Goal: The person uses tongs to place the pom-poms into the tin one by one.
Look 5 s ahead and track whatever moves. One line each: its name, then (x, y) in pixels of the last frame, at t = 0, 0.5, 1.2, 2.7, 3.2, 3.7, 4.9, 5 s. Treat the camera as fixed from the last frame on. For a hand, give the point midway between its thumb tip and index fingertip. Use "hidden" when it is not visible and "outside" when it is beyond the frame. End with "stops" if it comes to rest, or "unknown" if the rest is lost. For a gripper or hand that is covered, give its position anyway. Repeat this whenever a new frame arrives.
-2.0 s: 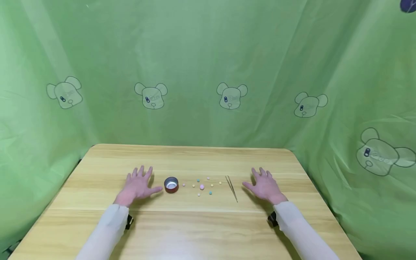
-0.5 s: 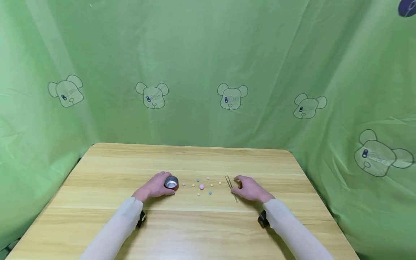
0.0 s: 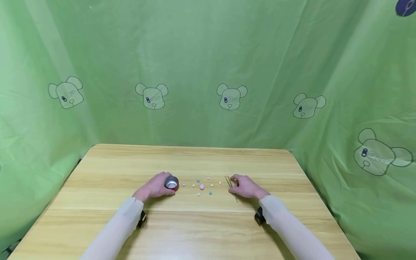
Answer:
metal tweezers: (231, 188) (232, 186) (233, 185) (232, 184) (231, 183) (231, 184) (224, 180) (222, 180)
small yellow pom-pom: (220, 183) (220, 183) (220, 183) (220, 183) (220, 182) (220, 182) (213, 180) (211, 180)
right hand: (239, 184) (238, 183) (242, 184) (240, 183) (239, 182) (237, 183) (231, 180) (230, 180)

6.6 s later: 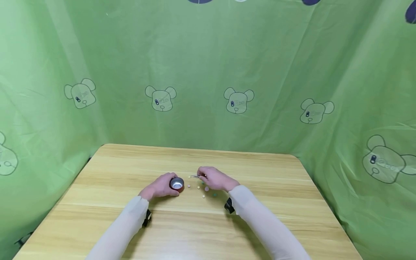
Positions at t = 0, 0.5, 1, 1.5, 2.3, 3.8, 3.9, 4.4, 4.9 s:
metal tweezers: (201, 177) (195, 179) (191, 180) (190, 180) (191, 179) (229, 179) (229, 181) (230, 186) (229, 186)
small yellow pom-pom: (189, 177) (184, 179) (181, 182) (180, 182) hidden hidden hidden hidden hidden
right hand: (209, 177) (203, 178) (200, 179) (198, 180) (199, 178) (236, 179) (237, 180) (237, 185) (237, 185)

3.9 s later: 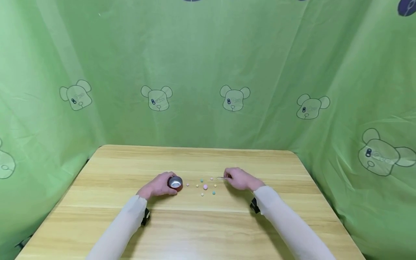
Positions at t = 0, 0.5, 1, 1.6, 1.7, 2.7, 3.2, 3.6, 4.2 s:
metal tweezers: (227, 178) (228, 183) (227, 183) (227, 184) (227, 184) (226, 184) (223, 182) (219, 178) (207, 175)
small yellow pom-pom: (215, 186) (215, 186) (215, 186) (215, 186) (215, 186) (215, 185) (212, 183) (208, 180) (196, 176)
right hand: (235, 178) (235, 182) (235, 183) (234, 183) (234, 183) (233, 183) (229, 182) (225, 178) (215, 175)

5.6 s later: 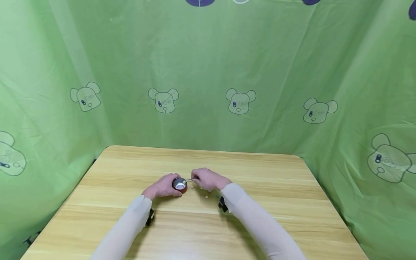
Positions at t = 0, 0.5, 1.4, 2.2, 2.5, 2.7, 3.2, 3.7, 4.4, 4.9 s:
metal tweezers: (194, 180) (193, 180) (193, 179) (217, 175) (225, 179) (227, 182) (229, 189) (229, 192) stops
right hand: (203, 179) (201, 179) (201, 179) (225, 175) (232, 179) (234, 182) (237, 188) (237, 192) stops

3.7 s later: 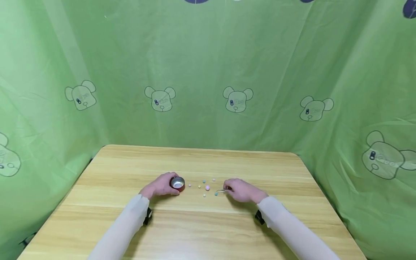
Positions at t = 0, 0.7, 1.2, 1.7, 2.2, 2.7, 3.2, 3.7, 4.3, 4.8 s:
metal tweezers: (227, 190) (227, 192) (226, 192) (226, 188) (224, 181) (221, 177) (215, 176) (207, 174) (196, 175) (191, 177)
small blue pom-pom: (216, 194) (216, 194) (216, 194) (216, 191) (214, 184) (211, 179) (204, 177) (196, 176) (186, 177) (181, 180)
right hand: (235, 190) (234, 191) (234, 191) (233, 188) (231, 182) (229, 177) (222, 175) (215, 174) (204, 174) (200, 176)

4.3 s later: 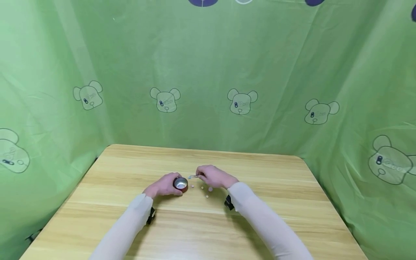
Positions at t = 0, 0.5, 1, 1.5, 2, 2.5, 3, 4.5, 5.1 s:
metal tweezers: (200, 176) (195, 178) (193, 178) (193, 178) (204, 174) (218, 174) (227, 177) stops
right hand: (207, 175) (203, 177) (202, 178) (201, 178) (212, 173) (226, 174) (234, 177) (235, 180) (235, 180)

